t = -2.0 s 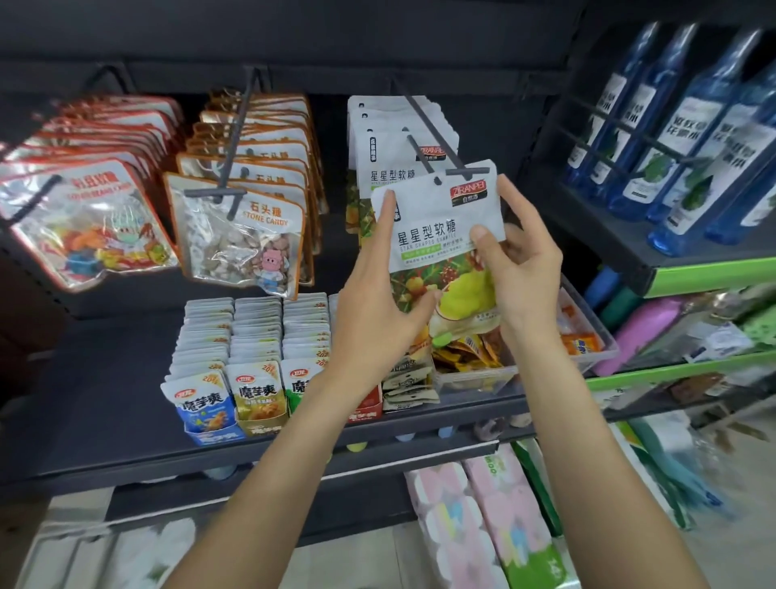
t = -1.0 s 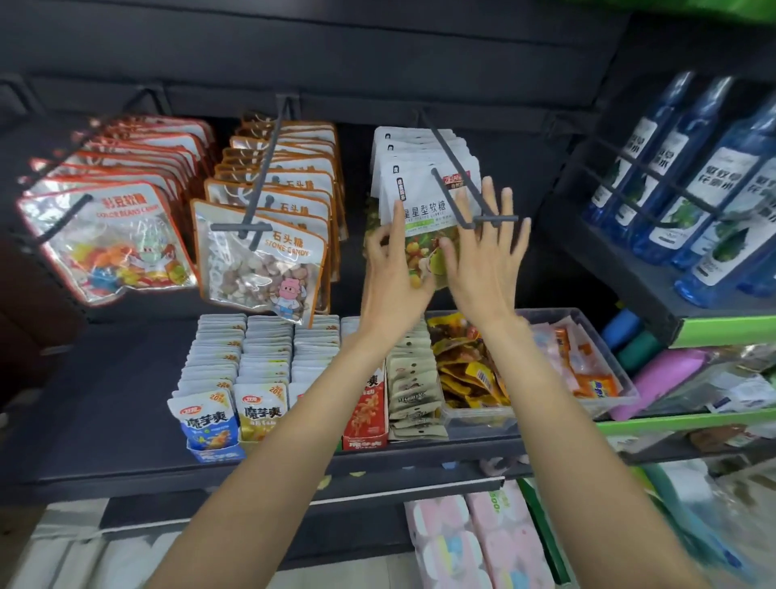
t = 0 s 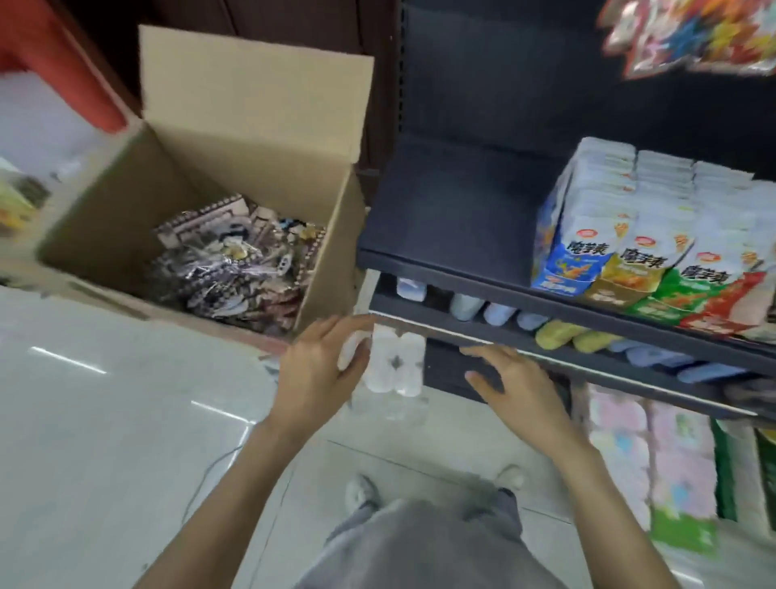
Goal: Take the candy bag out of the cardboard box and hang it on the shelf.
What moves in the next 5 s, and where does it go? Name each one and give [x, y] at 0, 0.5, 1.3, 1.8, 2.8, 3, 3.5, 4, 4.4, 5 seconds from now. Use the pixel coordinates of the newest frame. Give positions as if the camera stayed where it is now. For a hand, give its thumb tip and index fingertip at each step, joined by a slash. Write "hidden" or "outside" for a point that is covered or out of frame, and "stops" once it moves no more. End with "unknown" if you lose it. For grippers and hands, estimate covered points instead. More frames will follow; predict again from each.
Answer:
plum heart lollipop bag: [218, 243] [218, 243] [218, 243] [214, 254] [161, 174] [107, 98] [405, 303] outside outside outside
plum heart lollipop bag: [289, 253] [289, 253] [289, 253] [270, 276] [229, 188] [165, 174] [401, 412] outside outside outside
left hand: [364, 343]/[373, 323] [169, 260]/[173, 239] [206, 250]/[212, 188] [201, 253]/[227, 208] [158, 172]/[161, 168] [108, 105]/[116, 99] [372, 322]/[390, 283] outside outside outside
right hand: [466, 371]/[459, 348] [239, 243]/[233, 230] [239, 235]/[281, 210] [246, 225]/[284, 230] [242, 162]/[234, 164] [194, 156]/[200, 137] [477, 375]/[496, 360] outside outside outside

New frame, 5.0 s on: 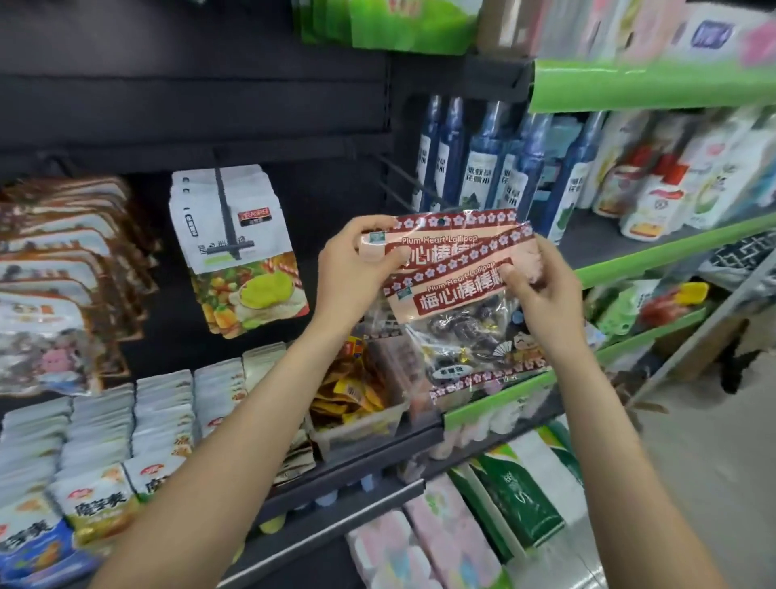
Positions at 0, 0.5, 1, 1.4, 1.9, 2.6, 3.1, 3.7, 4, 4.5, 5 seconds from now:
plum heart lollipop bag: [434, 253] [422, 247] [388, 228] hidden hidden hidden hidden hidden hidden hidden hidden
plum heart lollipop bag: [467, 318] [448, 314] [456, 299] [423, 284] [379, 242] [381, 226] [386, 219] stops
left hand: [406, 245]/[394, 219] [388, 234]/[377, 219] [357, 206]/[355, 194] [399, 256]/[371, 205] [349, 226]/[331, 173] [362, 234]/[337, 184] [145, 451]/[166, 429] outside unknown
right hand: [504, 265]/[511, 239] [484, 262]/[489, 237] [500, 251]/[527, 212] [467, 246]/[476, 219] [390, 259]/[424, 211] [386, 270]/[406, 232] [263, 419]/[263, 404] outside outside outside outside

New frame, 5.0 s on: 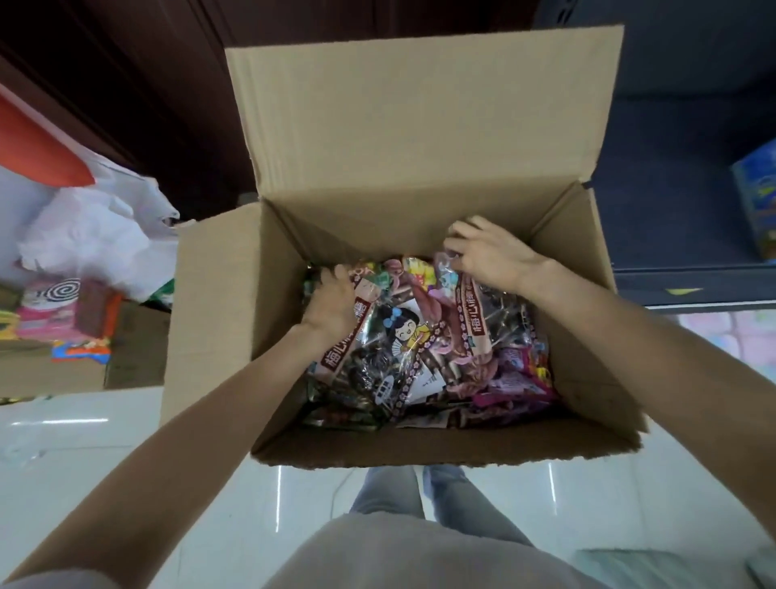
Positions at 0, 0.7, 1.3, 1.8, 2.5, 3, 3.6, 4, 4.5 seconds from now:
plum heart lollipop bag: [382, 340] [389, 341] [731, 251] outside outside hidden hidden outside hidden
plum heart lollipop bag: [491, 316] [488, 316] [734, 323] outside outside outside outside outside outside
left hand: [340, 304]/[343, 275] [351, 303]/[366, 268] [724, 197]/[712, 166] outside outside outside outside outside outside
right hand: [466, 268]/[458, 265] [542, 289]/[539, 281] outside outside unknown

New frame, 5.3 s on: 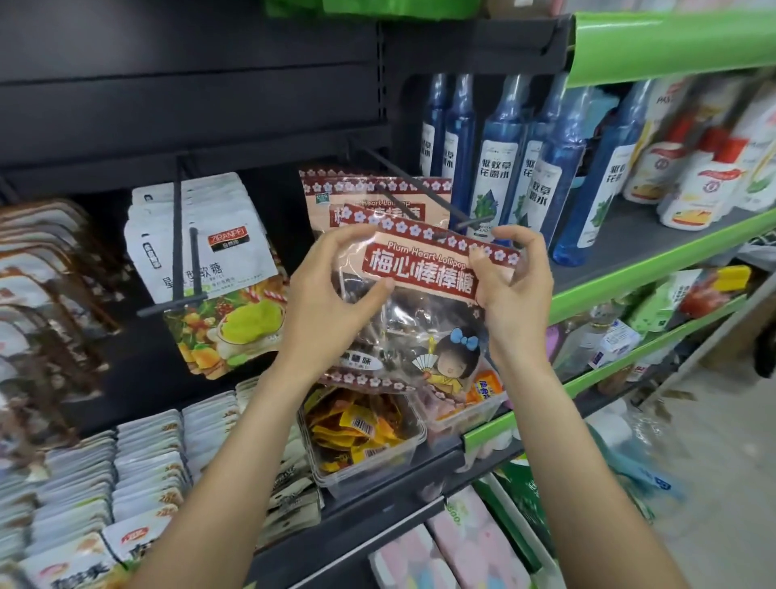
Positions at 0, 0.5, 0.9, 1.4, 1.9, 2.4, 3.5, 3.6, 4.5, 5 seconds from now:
plum heart lollipop bag: [415, 304] [379, 244] [386, 242] [404, 235] stops
left hand: [389, 278]/[374, 229] [352, 224]/[324, 174] [360, 242]/[327, 187] [173, 569]/[187, 530] outside unknown
right hand: [477, 246]/[492, 234] [389, 265]/[404, 215] [393, 294]/[412, 248] [305, 512]/[302, 486] outside outside outside outside outside outside

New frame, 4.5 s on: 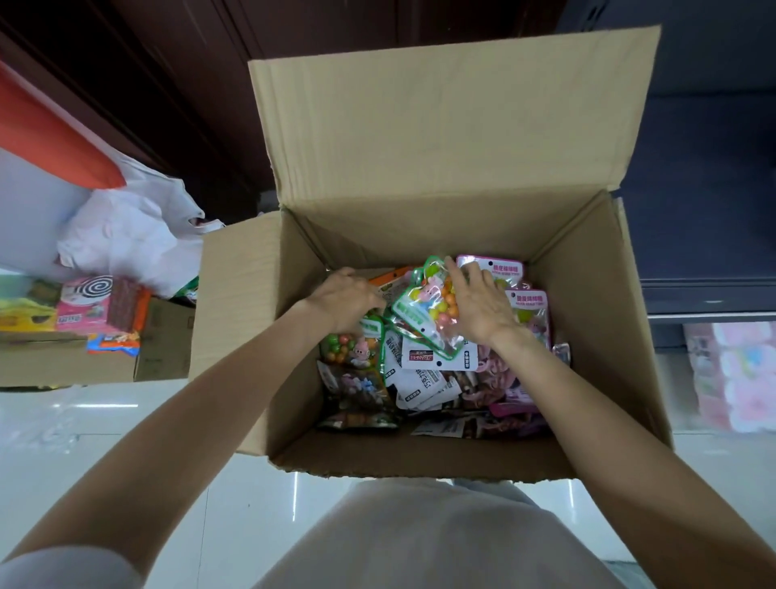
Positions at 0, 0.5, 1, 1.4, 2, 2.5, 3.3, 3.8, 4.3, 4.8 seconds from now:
green-edged gumball bag: [430, 304] [447, 295] [582, 234] [604, 273] outside outside hidden outside outside outside
green-edged gumball bag: [354, 346] [376, 326] [476, 234] [514, 250] outside outside outside outside outside outside
green-edged gumball bag: hidden hidden [411, 249] [447, 247] outside outside outside outside outside outside
left hand: [367, 333]/[383, 304] [385, 300]/[394, 272] [400, 227]/[404, 219] [502, 295]/[433, 171] outside outside outside outside outside outside
right hand: [440, 328]/[450, 257] [449, 324]/[473, 255] [533, 281]/[621, 175] [540, 305]/[648, 219] outside outside unknown

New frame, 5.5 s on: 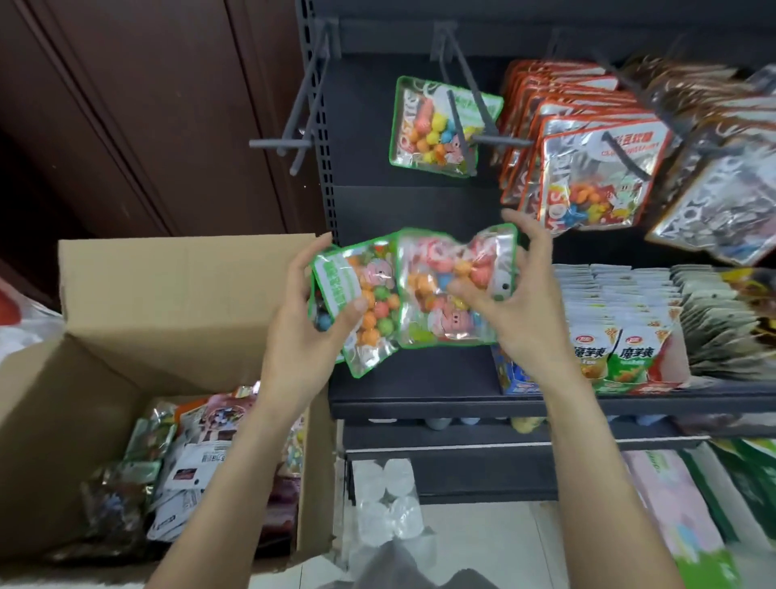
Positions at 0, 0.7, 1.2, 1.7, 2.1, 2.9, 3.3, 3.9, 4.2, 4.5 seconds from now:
green-edged gumball bag: [455, 288] [471, 285] [479, 222] [474, 219] [465, 206] [459, 117] stops
green-edged gumball bag: [364, 301] [395, 301] [380, 270] [393, 270] [414, 291] [401, 277] [506, 257] [473, 229] [457, 227] [457, 224]
green-edged gumball bag: [321, 310] [363, 303] [352, 283] [366, 276] [362, 271] [330, 247] [397, 261] [393, 234] [379, 231] [380, 223]
left hand: [368, 296]/[336, 237] [427, 324]/[406, 243] [419, 286]/[374, 214] [429, 275]/[390, 204] [411, 254]/[381, 200] [384, 259]/[349, 202] [409, 255]/[393, 206] [438, 233]/[419, 177] [415, 224]/[399, 174] [406, 212]/[400, 159]
right hand: [442, 282]/[491, 216] [445, 297]/[435, 187] [491, 234]/[526, 185] [490, 220]/[521, 171] [479, 204]/[510, 161] [396, 275]/[446, 206] [508, 255]/[591, 219] [479, 236]/[560, 180] [463, 241]/[509, 187] [458, 241]/[502, 193]

